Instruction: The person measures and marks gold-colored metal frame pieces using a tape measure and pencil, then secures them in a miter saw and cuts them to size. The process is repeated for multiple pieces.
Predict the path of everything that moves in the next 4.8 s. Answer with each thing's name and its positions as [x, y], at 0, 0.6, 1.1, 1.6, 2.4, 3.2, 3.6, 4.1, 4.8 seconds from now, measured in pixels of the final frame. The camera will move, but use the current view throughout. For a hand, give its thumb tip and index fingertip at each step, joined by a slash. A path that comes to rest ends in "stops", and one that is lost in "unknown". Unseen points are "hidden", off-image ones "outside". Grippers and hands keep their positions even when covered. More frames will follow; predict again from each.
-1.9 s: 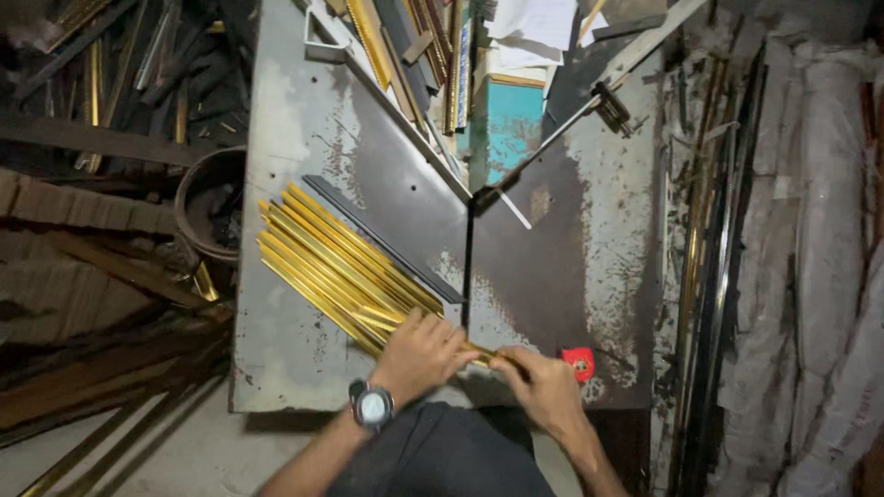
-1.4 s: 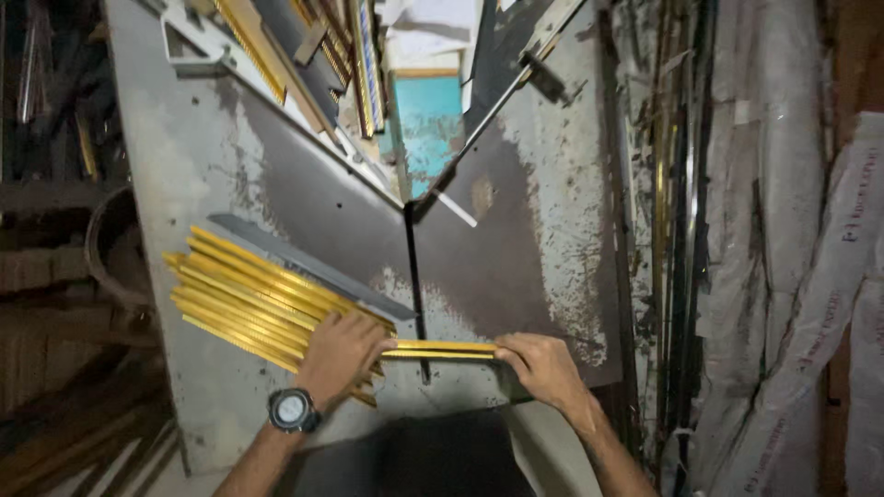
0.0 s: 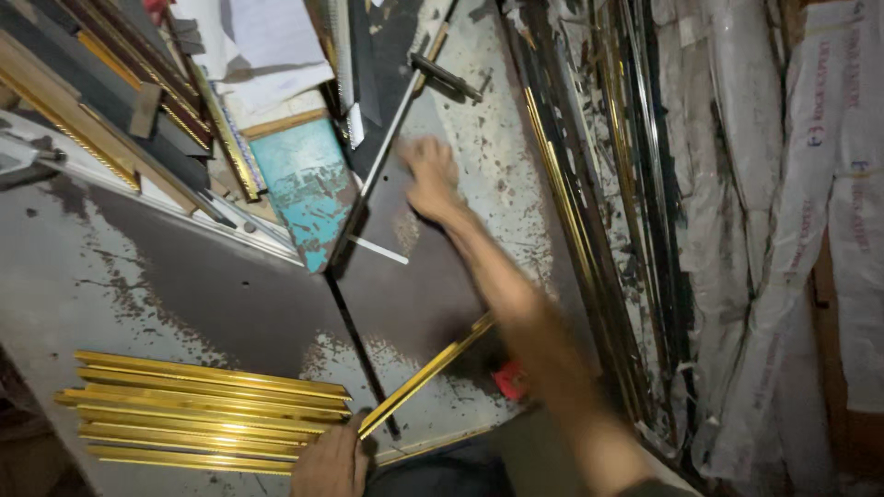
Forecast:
gold frame strip with dark back: [431, 370] [380, 259] [377, 200] [378, 203] [381, 203] [373, 197] [390, 189] [362, 422] [338, 455]
red tape measure: [511, 380] [511, 380] [511, 380] [511, 380] [511, 380] [511, 380] [511, 380] [511, 380] [406, 454]
left hand: [364, 447]/[359, 413] [343, 338]/[335, 331] [320, 315]/[311, 298] [323, 311]/[317, 304] [323, 311]/[317, 307] [312, 307]/[310, 306] [292, 306]/[290, 303] [285, 394]/[294, 357] [366, 455]/[353, 433]
right hand: [410, 184]/[401, 149] [392, 244]/[397, 213] [393, 174]/[411, 135] [374, 206]/[412, 132] [384, 190]/[392, 140] [361, 225]/[389, 142] [390, 224]/[400, 163] [387, 490]/[388, 442] [426, 452]/[415, 404]

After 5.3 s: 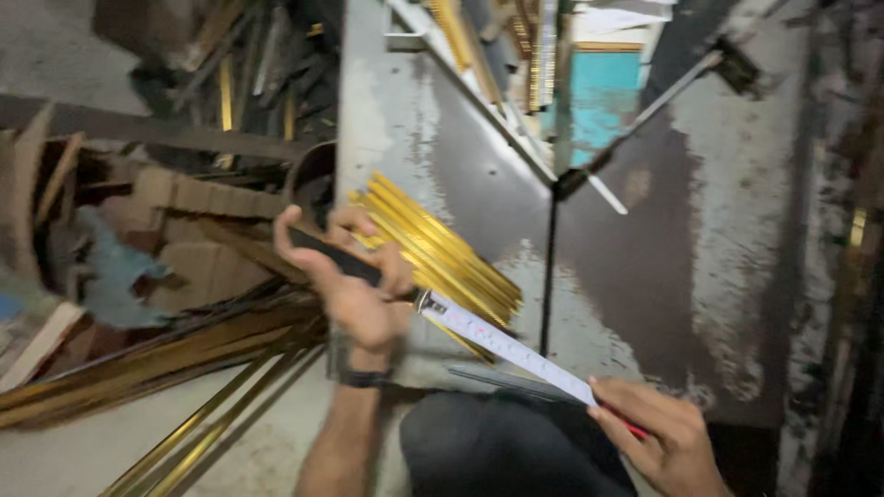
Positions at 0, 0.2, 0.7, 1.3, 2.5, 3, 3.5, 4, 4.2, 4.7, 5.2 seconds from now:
gold frame strip with dark back: [362, 269] [452, 325] [467, 346] [370, 340] [369, 363] [370, 337] stops
red tape measure: [628, 424] [610, 457] [586, 429] [741, 461] [717, 438] [708, 442] [701, 440] [694, 437] [692, 438] [689, 434] [684, 431]
left hand: [285, 256]/[305, 208] [322, 297]/[360, 281] [355, 304]/[351, 276] [229, 300]/[257, 310] [242, 291]/[261, 310] [242, 284]/[263, 307] [257, 277]/[267, 298] [258, 282]/[269, 306] [273, 282]/[292, 299] [257, 277]/[270, 309] [260, 277]/[270, 301]
right hand: [593, 410]/[594, 384] [574, 430]/[576, 410] [547, 425]/[554, 403] [685, 468]/[691, 439] [667, 431]/[664, 414] [666, 440]/[656, 418] [657, 433]/[652, 415] [650, 433]/[649, 414] [648, 432]/[647, 416] [647, 429]/[650, 412] [643, 429]/[645, 409]

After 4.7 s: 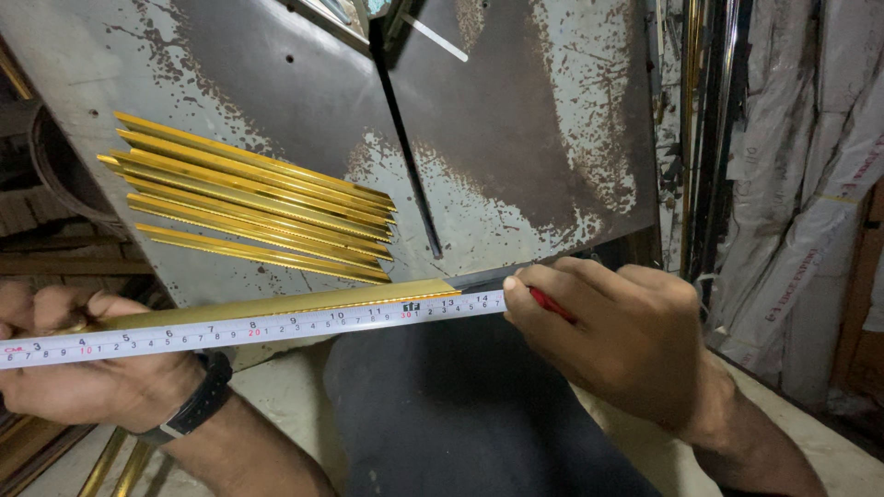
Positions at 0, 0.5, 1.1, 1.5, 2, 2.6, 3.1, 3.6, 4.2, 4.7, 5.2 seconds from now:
gold frame strip with dark back: [228, 312] [229, 309] [229, 308] [229, 308] [255, 301] [399, 284] [407, 287] [413, 290] [392, 288] stops
red tape measure: [550, 304] [546, 302] [541, 302] [540, 300] [535, 288] [559, 179] [550, 196] stops
pile of gold frame strips: [251, 197] [251, 197] [251, 197] [251, 197] [251, 197] [251, 197] [251, 197] [251, 197] [248, 194] [225, 194] [227, 204]
dark-backed frame strips: [475, 279] [475, 279] [475, 279] [475, 279] [475, 279] [475, 279] [413, 297] [424, 298] [398, 296] stops
left hand: outside/[36, 351] outside/[25, 344] outside/[29, 343] outside/[35, 345] [31, 358]/[94, 329] [307, 296]/[279, 287] [355, 325]/[364, 289] [390, 312]/[393, 285] [353, 215]/[344, 175] [364, 230]/[361, 196] [371, 270]/[372, 254]
right hand: [516, 307]/[513, 290] [513, 308]/[509, 287] [513, 303]/[508, 287] [507, 305]/[506, 287] [507, 304]/[501, 276] [534, 194]/[540, 161] [488, 275]/[478, 251] [480, 282]/[474, 260] [484, 283]/[480, 263] [477, 272]/[466, 249] [472, 261]/[461, 238]

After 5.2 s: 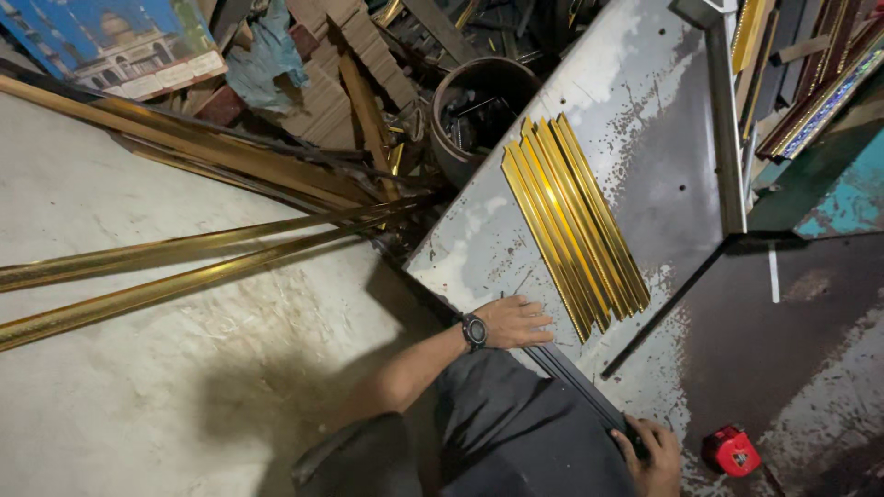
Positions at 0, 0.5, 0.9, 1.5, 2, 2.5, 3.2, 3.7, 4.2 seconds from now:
gold frame strip: hidden hidden hidden hidden [583, 218] [667, 350] [601, 266] [586, 234] hidden
pile of gold frame strips: [570, 225] [570, 225] [570, 225] [570, 225] [570, 225] [570, 225] [570, 225] [567, 230] [548, 231]
left hand: [532, 339]/[548, 333] [534, 336]/[550, 331] [531, 342]/[545, 336] [540, 314]/[562, 305] [590, 213]/[595, 204] [647, 352]/[668, 334] [581, 237]/[591, 227] [592, 228]/[596, 217] [549, 227]/[570, 215]
right hand: [610, 423]/[625, 401] [606, 424]/[616, 404] [607, 424]/[616, 403] [618, 422]/[632, 406] [623, 423]/[631, 411] [684, 366]/[685, 345] [653, 355]/[655, 343] [613, 307]/[619, 293] [713, 368]/[708, 358]

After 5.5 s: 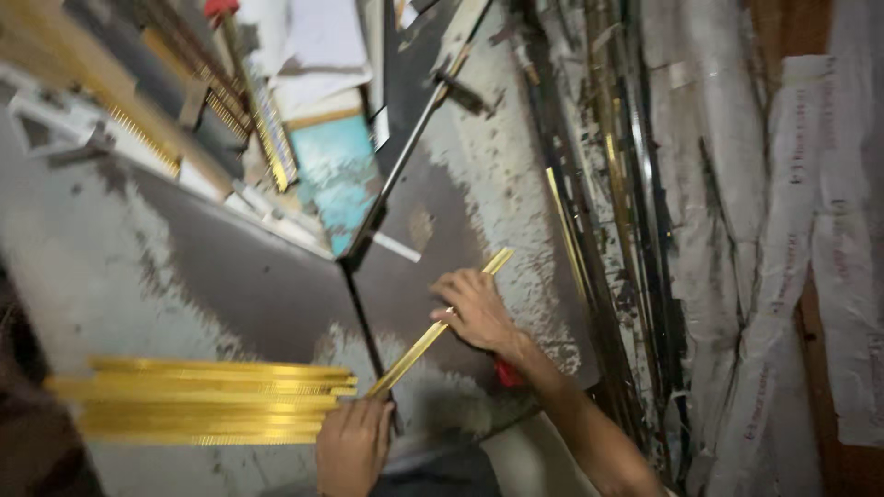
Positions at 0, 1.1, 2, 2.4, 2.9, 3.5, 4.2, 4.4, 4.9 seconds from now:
gold frame strip: [435, 331] [483, 273] stops
metal screw clamp: [463, 94] [471, 110] [469, 111] [467, 115] [467, 115] [469, 116] [471, 117] [467, 114] [461, 115]
left hand: [390, 400]/[384, 388] [453, 106]/[452, 92] [450, 111]/[448, 101] [451, 113]/[449, 101] [451, 113]/[451, 101] [454, 112]/[451, 102] [449, 115]/[450, 101] [440, 108]/[445, 90] [428, 103]/[435, 94]
right hand: [434, 316]/[434, 288] [484, 113]/[489, 104] [475, 137]/[473, 134] [473, 133]/[485, 115] [473, 129]/[471, 120] [476, 137]/[482, 133] [471, 143]/[490, 110] [452, 152]/[453, 148] [432, 126]/[434, 116]

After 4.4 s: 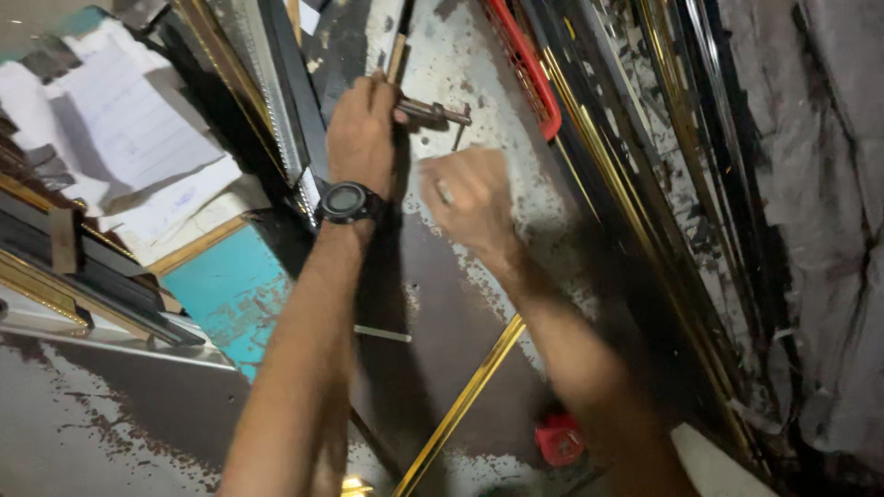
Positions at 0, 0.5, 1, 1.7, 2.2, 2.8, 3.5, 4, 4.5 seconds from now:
gold frame strip: [460, 403] [460, 403] [460, 403] [460, 403] [460, 403] [460, 403] [460, 403] [452, 431] [445, 454]
left hand: [394, 106]/[393, 79] [376, 103]/[382, 87] [381, 105]/[387, 91] [375, 108]/[385, 88] [376, 109]/[385, 87] [377, 105]/[384, 88] [375, 101]/[383, 85] [379, 103]/[388, 82] [394, 316]/[412, 275]
right hand: [420, 166]/[419, 163] [386, 138]/[384, 125] [390, 144]/[389, 135] [393, 149]/[393, 139] [391, 147]/[390, 135] [393, 152]/[391, 139] [399, 147]/[394, 136] [396, 139]/[392, 133] [485, 344]/[464, 319]

